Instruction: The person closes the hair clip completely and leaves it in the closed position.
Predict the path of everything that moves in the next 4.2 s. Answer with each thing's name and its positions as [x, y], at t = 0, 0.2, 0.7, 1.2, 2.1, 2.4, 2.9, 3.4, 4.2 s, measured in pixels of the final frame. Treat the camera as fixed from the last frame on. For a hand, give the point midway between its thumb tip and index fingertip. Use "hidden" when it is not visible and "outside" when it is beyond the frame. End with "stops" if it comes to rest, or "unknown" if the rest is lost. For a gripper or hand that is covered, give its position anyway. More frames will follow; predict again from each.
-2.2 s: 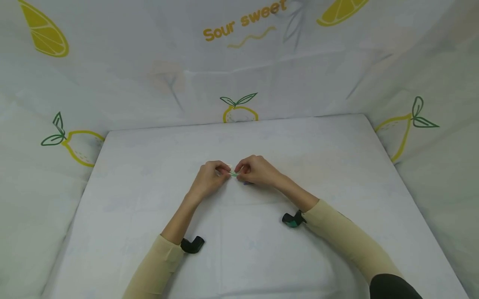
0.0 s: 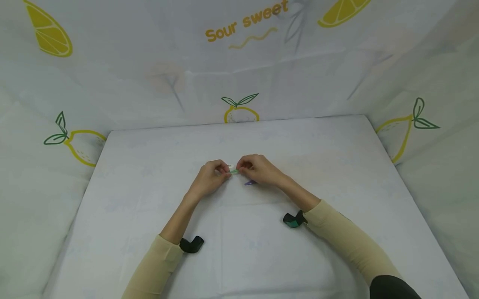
light green hair clip: [234, 172] [234, 171] [236, 170] [237, 172] [238, 171] [239, 171] [240, 169] stops
right hand: [244, 171] [245, 170] [246, 169] [247, 172] [249, 170] [250, 169] [251, 170] stops

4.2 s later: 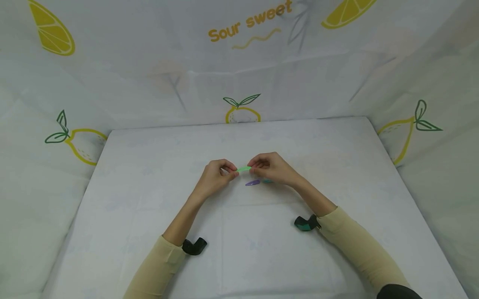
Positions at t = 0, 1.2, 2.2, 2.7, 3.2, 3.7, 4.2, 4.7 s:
light green hair clip: [244, 169] [248, 171] [250, 172] [250, 173] [251, 177] stops

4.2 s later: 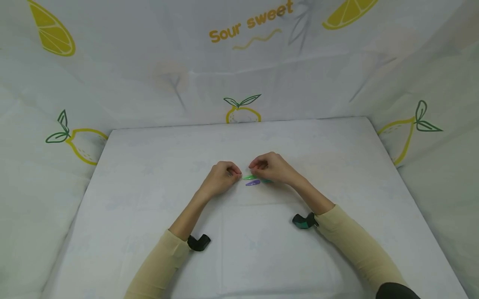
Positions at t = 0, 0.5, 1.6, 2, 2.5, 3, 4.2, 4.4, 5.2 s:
white hair clip: hidden hidden [232, 167] [228, 166] [222, 160] [223, 160] stops
left hand: [246, 176] [243, 175] [234, 168] [229, 166] stops
right hand: [257, 172] [254, 170] [242, 168] [240, 169] [239, 168] [234, 162] stops

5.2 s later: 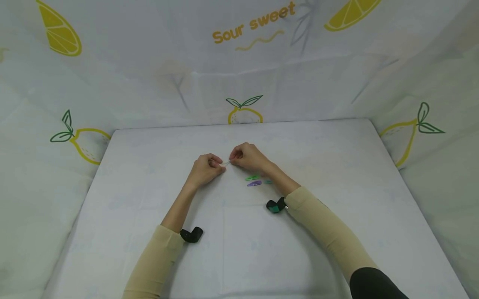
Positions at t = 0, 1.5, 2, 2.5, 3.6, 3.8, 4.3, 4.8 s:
white hair clip: [227, 163] [237, 162] [239, 161] [241, 161] [247, 165] stops
left hand: [228, 166] [238, 163] [240, 163] [242, 166] [246, 169] stops
right hand: [236, 161] [247, 161] [250, 160] [252, 160] [258, 166] stops

